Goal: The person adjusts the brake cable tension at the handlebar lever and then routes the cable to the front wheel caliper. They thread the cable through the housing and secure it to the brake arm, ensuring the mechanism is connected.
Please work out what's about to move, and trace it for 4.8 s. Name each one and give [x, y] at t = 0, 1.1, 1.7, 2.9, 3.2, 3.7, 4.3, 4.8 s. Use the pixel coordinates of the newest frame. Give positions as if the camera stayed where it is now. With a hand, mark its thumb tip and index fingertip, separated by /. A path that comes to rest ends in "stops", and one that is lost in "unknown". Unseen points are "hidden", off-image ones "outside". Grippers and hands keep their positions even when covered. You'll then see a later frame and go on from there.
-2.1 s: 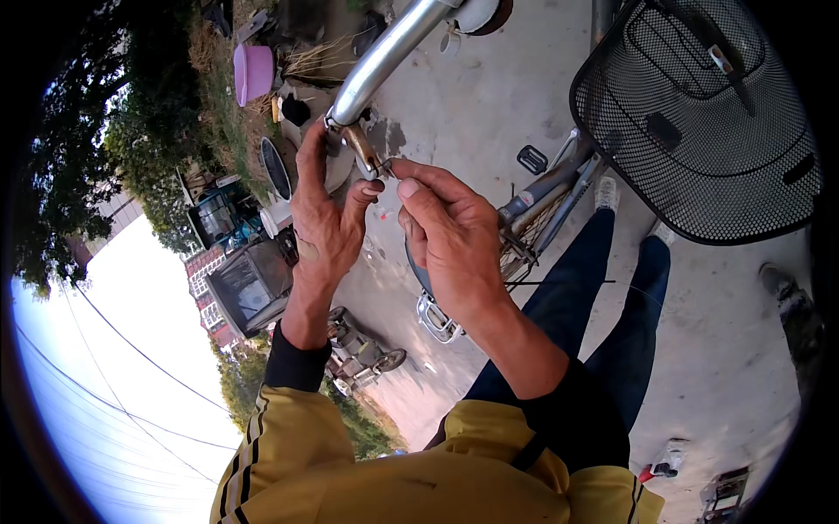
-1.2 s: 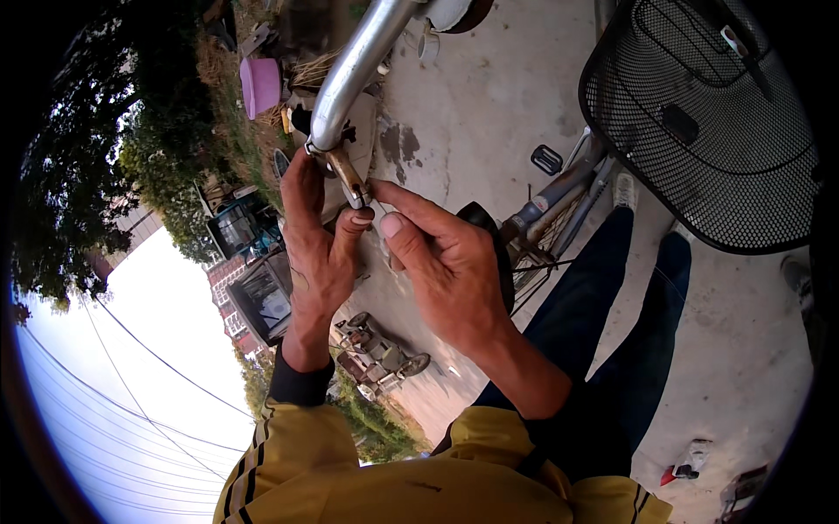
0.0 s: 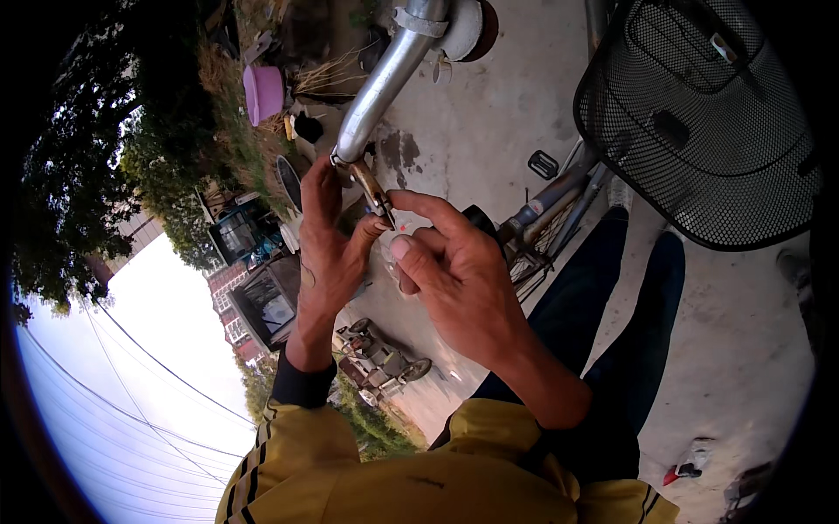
brake cable with black housing: [395, 233] [432, 213] [440, 199] [536, 157] [570, 139] [599, 189] [497, 173] [463, 203]
silver brake lever: [376, 207] [397, 217] [404, 203] [358, 236] [358, 236] [358, 236] [358, 236] [380, 221]
left hand: [391, 218]/[332, 152] [461, 207]/[383, 142] [438, 194]/[393, 145] [621, 193]/[629, 171] [609, 155]/[634, 155] [483, 172]/[501, 166] [487, 238]/[438, 212] [460, 196]/[376, 149]
right hand: [397, 248]/[392, 214] [454, 211]/[448, 206] [446, 183]/[446, 180] [465, 98]/[490, 121] [567, 99]/[575, 100] [672, 202]/[670, 190] [522, 176]/[509, 155] [465, 194]/[469, 182]

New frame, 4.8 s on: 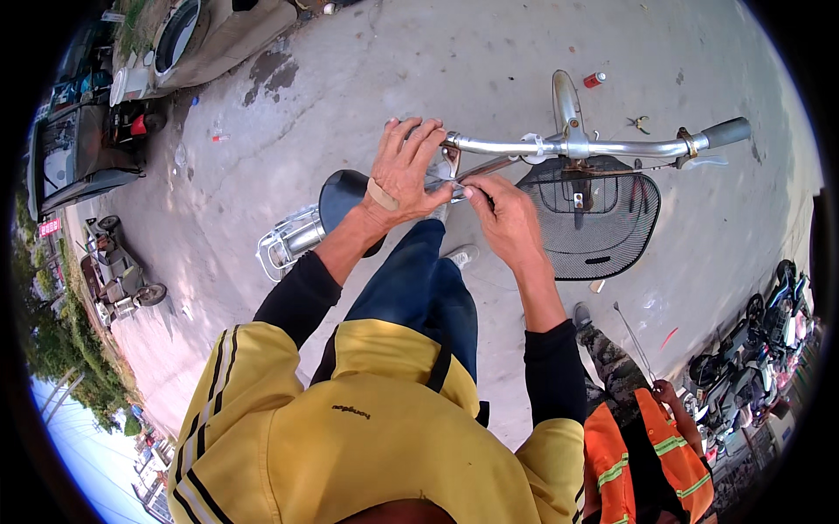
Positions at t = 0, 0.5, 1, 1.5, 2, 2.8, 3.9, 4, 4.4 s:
brake cable with black housing: [464, 191] [453, 188] [467, 176] [437, 192] [452, 170] [458, 183] [462, 181] [463, 182] [443, 190]
silver brake lever: [439, 173] [433, 169] [432, 168] [429, 165] [426, 161] [437, 171] stops
left hand: [445, 181]/[443, 130] [434, 183]/[440, 134] [416, 178]/[425, 161] [407, 161]/[421, 154] [398, 155]/[415, 152] [436, 185]/[425, 164] [445, 181]/[433, 154] [445, 180]/[434, 153] [427, 180]/[425, 160]
right hand: [474, 190]/[472, 185] [467, 185]/[473, 184] [474, 183]/[484, 180] [444, 200]/[457, 201] [452, 185]/[466, 188] [471, 187]/[469, 172] [475, 184]/[477, 177] [473, 185]/[475, 179] [453, 195]/[457, 193]

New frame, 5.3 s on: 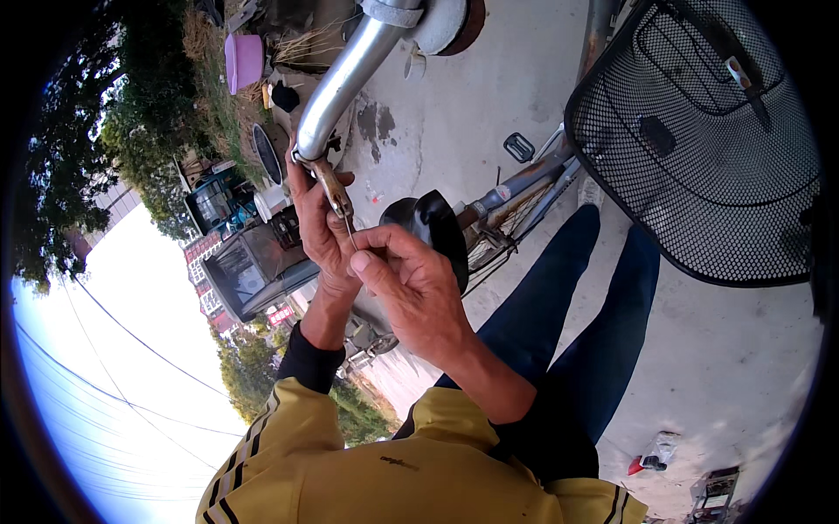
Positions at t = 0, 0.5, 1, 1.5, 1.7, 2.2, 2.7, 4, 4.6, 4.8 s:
brake cable with black housing: [354, 246] [356, 245] [376, 230] [523, 266] [541, 247] [556, 226] [556, 205] [591, 105] [559, 149] [347, 103]
silver brake lever: [338, 207] [322, 194] [334, 182] [335, 142] [316, 133] [332, 156] [318, 140] [324, 131] [319, 122] [323, 118]
left hand: [329, 212]/[326, 174] [312, 201]/[343, 185] [338, 204]/[334, 156] [342, 168]/[303, 124] [319, 161]/[294, 125] [334, 171]/[318, 147] [316, 157]/[309, 132] [338, 153]/[331, 115] [347, 141]/[318, 108] [350, 133]/[316, 109]
right hand: [359, 257]/[351, 247] [369, 261]/[369, 241] [399, 234]/[385, 218] [364, 209]/[364, 173] [334, 213]/[334, 173] [341, 183]/[344, 155] [327, 156]/[331, 125] [409, 6]/outside [332, 98]/[312, 92] [338, 99]/[294, 113]

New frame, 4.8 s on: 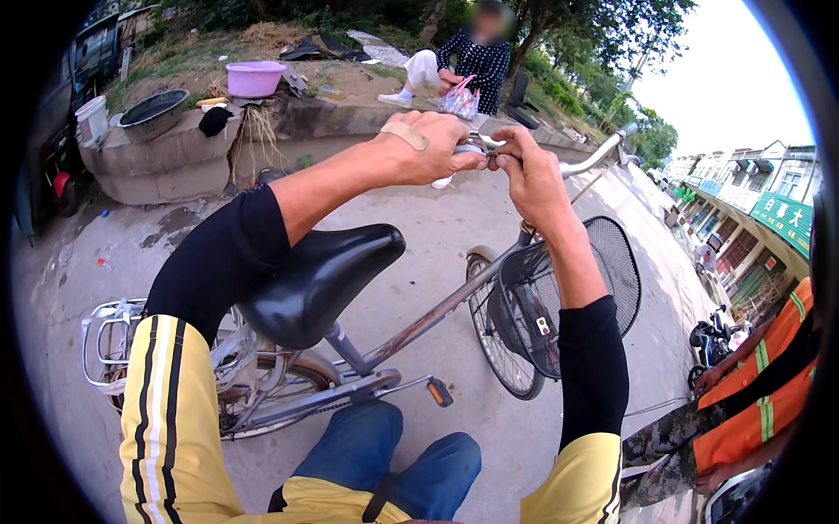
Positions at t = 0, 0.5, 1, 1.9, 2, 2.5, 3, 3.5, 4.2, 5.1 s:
brake cable with black housing: [498, 161] [498, 155] [496, 272] [514, 280] [507, 277] [536, 295] [655, 233] [598, 254] [634, 264] [587, 268]
silver brake lever: [468, 148] hidden hidden hidden hidden hidden hidden hidden [436, 161] [436, 161]
left hand: [477, 162]/[448, 143] [482, 154]/[483, 140] [485, 146]/[485, 141] [483, 147]/[479, 138] [482, 145]/[477, 136] [474, 143]/[470, 134] [475, 145]/[469, 135] [462, 185]/[470, 150] [701, 395]/[679, 398] [731, 283]/[726, 282]
right hand: [500, 158]/[495, 139] [499, 150]/[505, 139] [517, 203]/[510, 203] [490, 438]/[486, 439] [497, 441]/[493, 441] [531, 429]/[532, 426] [647, 388]/[638, 385] [675, 389]/[669, 391] [694, 410]/[696, 371] [690, 434]/[686, 438]

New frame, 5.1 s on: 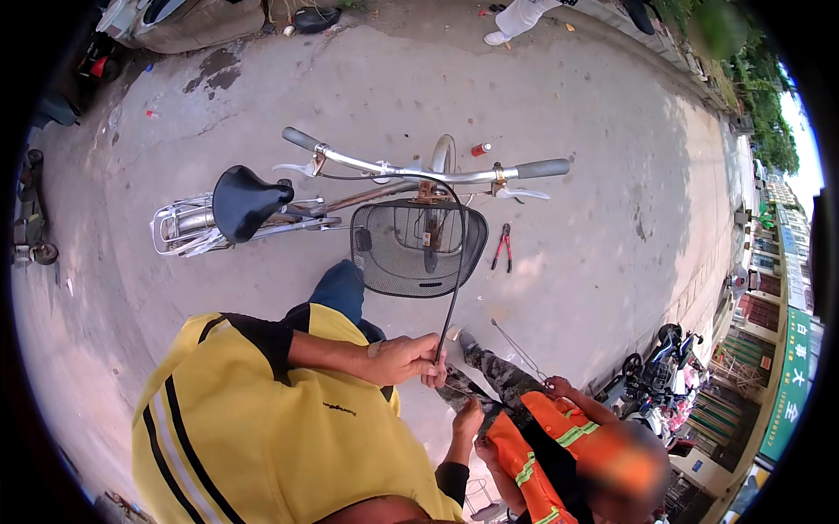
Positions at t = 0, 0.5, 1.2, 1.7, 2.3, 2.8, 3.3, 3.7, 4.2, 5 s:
brake cable with black housing: [464, 236] [471, 170] [430, 268] [506, 214] [467, 172] [407, 216] [380, 197] [348, 200] [349, 195] [360, 211]
left hand: [438, 368]/[441, 363] [474, 324]/[472, 320] [456, 347]/[445, 343] [507, 306]/[501, 300] [507, 322]/[496, 317] [485, 347]/[475, 339] [483, 332]/[473, 327] [476, 344]/[466, 338] [473, 333]/[463, 327] [459, 323]/[450, 321]
right hand: [469, 403]/[467, 401] [568, 304]/[560, 303] [579, 214]/[565, 208] [531, 304]/[522, 297] [481, 228]/[469, 222] [521, 187]/[517, 185] [517, 180]/[511, 177] [512, 183]/[506, 180] [498, 167]/[494, 168] [478, 159]/[469, 151]

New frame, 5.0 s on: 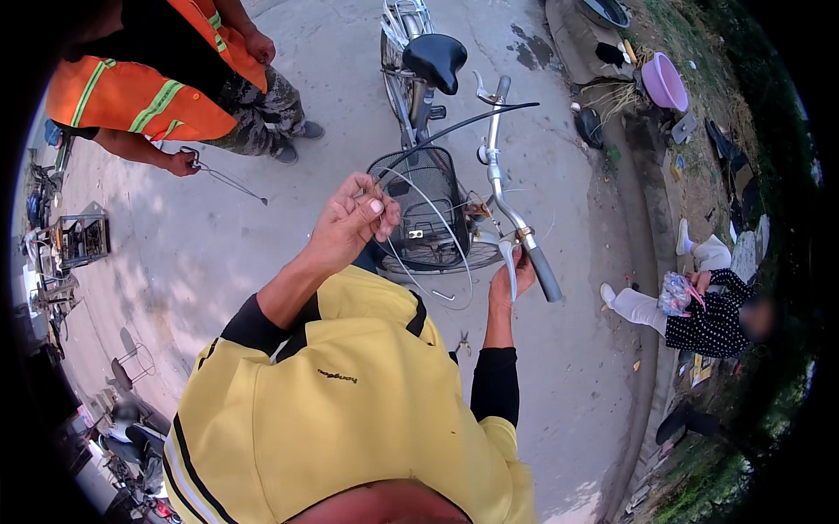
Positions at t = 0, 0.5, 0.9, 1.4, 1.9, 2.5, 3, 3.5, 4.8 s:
brake cable with black housing: [465, 122] [469, 125] [471, 123] [474, 128] [469, 136] [479, 156] [488, 184] [482, 181] [497, 184]
left hand: [380, 202]/[379, 196] [383, 191]/[380, 185] [384, 186]/[381, 181] [391, 190]/[388, 180] [387, 188]/[384, 183] [394, 190]/[386, 185] [405, 195]/[397, 192] [411, 205]/[405, 201] [420, 226]/[419, 221]
right hand: [515, 251]/[519, 242] [510, 243]/[513, 236] [515, 240]/[511, 233] [479, 234]/[485, 232] [465, 243]/[468, 234] [452, 231]/[455, 218] [455, 223]/[452, 216] [454, 226]/[453, 222] [444, 371]/[444, 369]

